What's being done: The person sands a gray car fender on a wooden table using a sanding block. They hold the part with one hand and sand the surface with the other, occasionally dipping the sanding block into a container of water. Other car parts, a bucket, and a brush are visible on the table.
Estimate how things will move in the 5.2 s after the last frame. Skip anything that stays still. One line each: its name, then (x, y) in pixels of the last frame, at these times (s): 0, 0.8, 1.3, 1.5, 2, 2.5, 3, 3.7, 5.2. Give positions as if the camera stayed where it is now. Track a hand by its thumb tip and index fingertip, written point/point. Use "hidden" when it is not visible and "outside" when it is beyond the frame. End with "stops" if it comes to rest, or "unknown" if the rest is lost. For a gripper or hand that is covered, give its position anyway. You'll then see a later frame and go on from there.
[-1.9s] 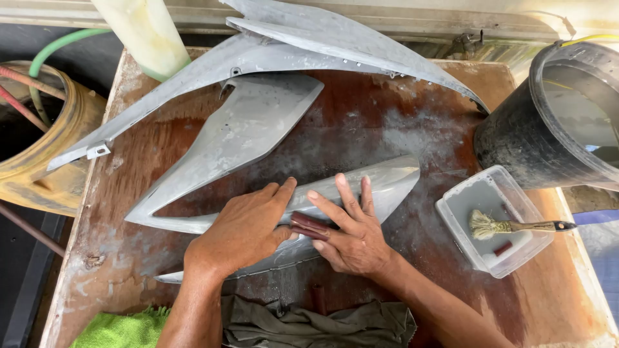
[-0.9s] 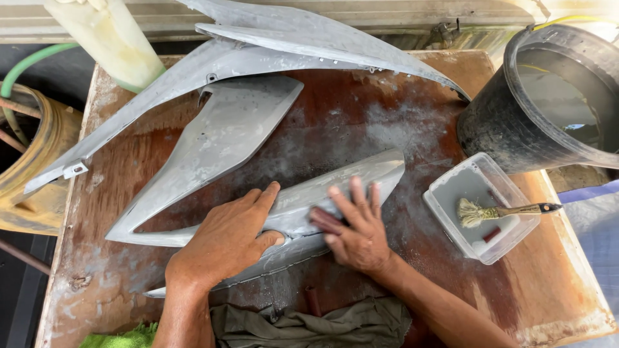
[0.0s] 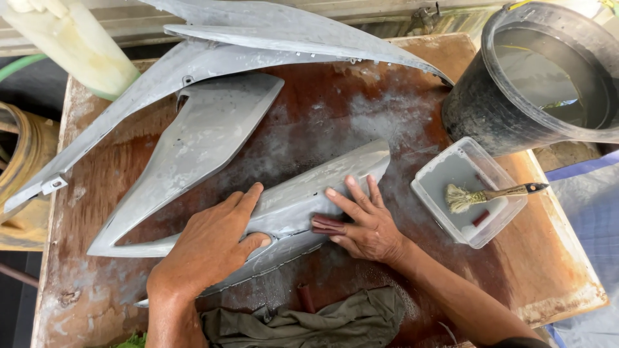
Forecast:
dark red sanding block: (328, 225) (308, 221) (321, 209) (340, 196) (349, 190) (339, 192) (315, 211) (331, 212) (326, 222)
left hand: (261, 240)/(253, 188) (265, 236)/(252, 190) (270, 232)/(253, 185) (279, 230)/(254, 189) (279, 233)/(261, 186) (277, 234)/(262, 186) (287, 221)/(262, 188) (279, 244)/(262, 184) (274, 246)/(266, 183)
right hand: (331, 235)/(319, 219) (308, 235)/(297, 212) (317, 223)/(310, 199) (336, 209)/(332, 184) (342, 205)/(343, 175) (334, 207)/(332, 181) (315, 227)/(306, 204) (334, 225)/(321, 206) (333, 237)/(318, 220)

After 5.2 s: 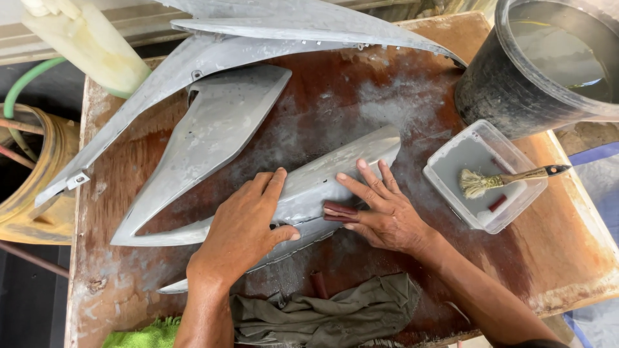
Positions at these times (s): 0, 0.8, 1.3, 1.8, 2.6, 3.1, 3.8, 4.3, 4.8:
dark red sanding block: (340, 211) (312, 218) (304, 221) (306, 217) (302, 212) (315, 206) (348, 203) (353, 209) (358, 208)
left hand: (289, 236)/(278, 174) (285, 249)/(277, 175) stops
right hand: (347, 225)/(332, 209) (325, 228)/(312, 215) (315, 232)/(303, 222) (313, 227)/(296, 215) (309, 222)/(292, 208) (318, 218)/(304, 204) (348, 214)/(335, 200) (355, 217)/(342, 208) (363, 220)/(347, 205)

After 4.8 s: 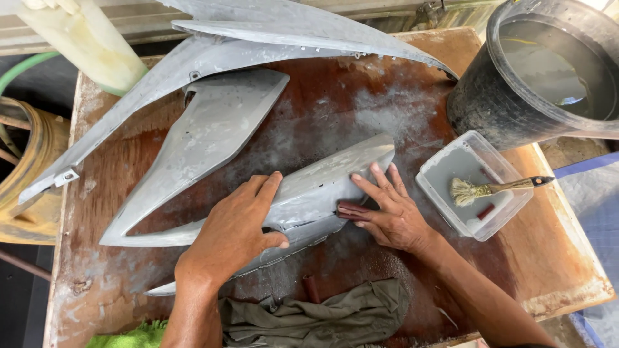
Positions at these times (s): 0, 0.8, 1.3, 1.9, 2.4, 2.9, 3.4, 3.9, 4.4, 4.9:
gray zigzag-shaped fender panel: (281, 199) (285, 194) (272, 201) (272, 201) (272, 201) (272, 201) (272, 201) (265, 201) (264, 199) (273, 198)
dark red sanding block: (354, 211) (436, 189) (493, 171) (545, 161) (511, 170) (540, 174) (471, 172) (375, 174) (469, 159) (495, 187)
wooden-handled paintbrush: (498, 188) (498, 188) (488, 187) (499, 180) (498, 182) (523, 186) (461, 180) (362, 193) (456, 172) (487, 190)
left hand: (281, 250)/(275, 177) (364, 228)/(354, 181) (466, 188)/(461, 187) (452, 178)/(459, 167) (461, 186)/(462, 169) (458, 188)/(464, 168) (352, 188)/(362, 171) (247, 191)/(251, 175) (251, 189)/(257, 179) (298, 201)/(284, 177)
right hand: (358, 222)/(343, 207) (431, 203)/(424, 186) (498, 199)/(492, 184) (525, 188)/(530, 157) (498, 178)/(498, 174) (527, 175)/(525, 170) (481, 163)/(472, 162) (368, 181)/(365, 175) (451, 160)/(459, 151) (487, 175)/(485, 188)

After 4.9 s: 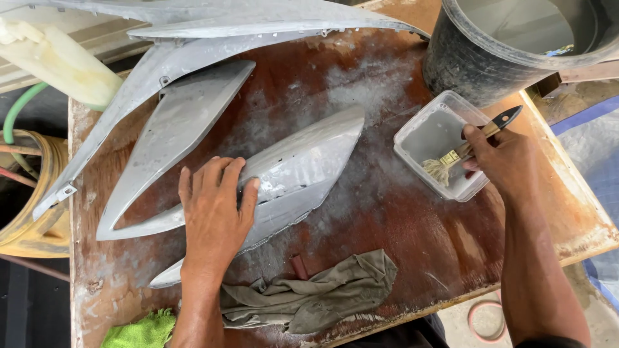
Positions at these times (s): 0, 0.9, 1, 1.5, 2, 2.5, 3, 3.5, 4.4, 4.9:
gray zigzag-shaped fender panel: (238, 184) (237, 189) (237, 189) (237, 189) (259, 179) (254, 178) (254, 176) (253, 175) (250, 179) (255, 179)
dark red sanding block: (479, 142) (466, 133) (451, 130) (445, 129) (312, 185) (302, 192) (300, 182) (296, 186) (338, 185) (347, 168)
wooden-handled paintbrush: (469, 147) (455, 140) (461, 135) (465, 144) stops
left hand: (255, 183)/(239, 162) (394, 173)/(393, 137) (434, 167)/(432, 139) (384, 162)/(379, 143) (266, 168)/(256, 155) stops
right hand: (468, 131)/(469, 144) (456, 135)/(465, 138) (445, 139)/(459, 145) (434, 138)/(443, 151) (303, 212)/(303, 175) (302, 207)/(291, 183) (299, 199)/(287, 177) (303, 195)/(286, 182) (340, 201)/(327, 182) (340, 184)/(346, 178)

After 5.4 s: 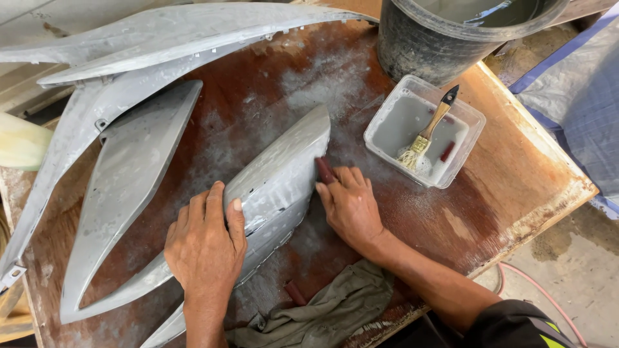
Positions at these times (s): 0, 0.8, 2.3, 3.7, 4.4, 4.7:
gray zigzag-shaped fender panel: (226, 215) (222, 214) (203, 228) (188, 246) stops
dark red sanding block: (325, 170) (307, 156) (263, 222) (228, 246) (226, 245) (215, 254)
left hand: (233, 200)/(216, 186) (230, 202)/(211, 187) (213, 208)/(189, 199) (89, 270)/(165, 220) (42, 281)/(44, 285) (63, 276)/(78, 280)
right hand: (318, 187)/(326, 186) (305, 174)/(301, 147) (271, 235)/(250, 223) (232, 251)/(213, 248) (239, 246)/(212, 252) (226, 254)/(202, 260)

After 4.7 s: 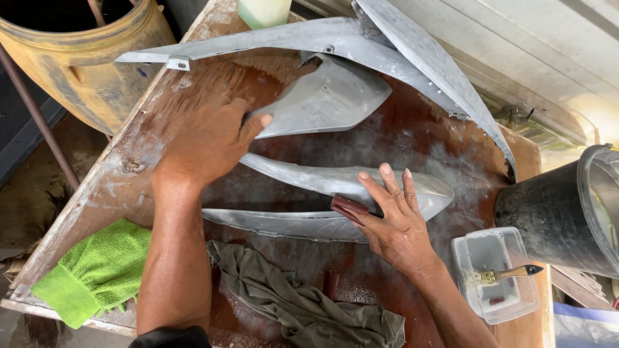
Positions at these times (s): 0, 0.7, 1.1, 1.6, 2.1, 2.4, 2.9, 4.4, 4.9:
gray zigzag-shaped fender panel: (334, 182) (348, 184) (348, 184) (347, 185) (348, 186) (352, 188) (360, 188) (398, 196) (390, 200)
dark red sanding block: (350, 209) (361, 202) (356, 201) (344, 197) (334, 197) (321, 194) (352, 202) (447, 191) (426, 190)
left hand: (266, 115)/(241, 121) (307, 151)/(278, 139) (319, 154)/(287, 137) (306, 153)/(293, 147) (312, 158)/(294, 149) (310, 158)/(294, 150) (314, 150)/(302, 131) (336, 174)/(313, 144) (336, 178)/(312, 150)
right hand: (352, 216)/(340, 204) (362, 216)/(351, 196) (356, 213)/(343, 194) (348, 207)/(333, 192) (334, 203)/(321, 185) (316, 204)/(309, 184) (347, 210)/(344, 198) (442, 199)/(440, 193) (422, 197)/(414, 205)

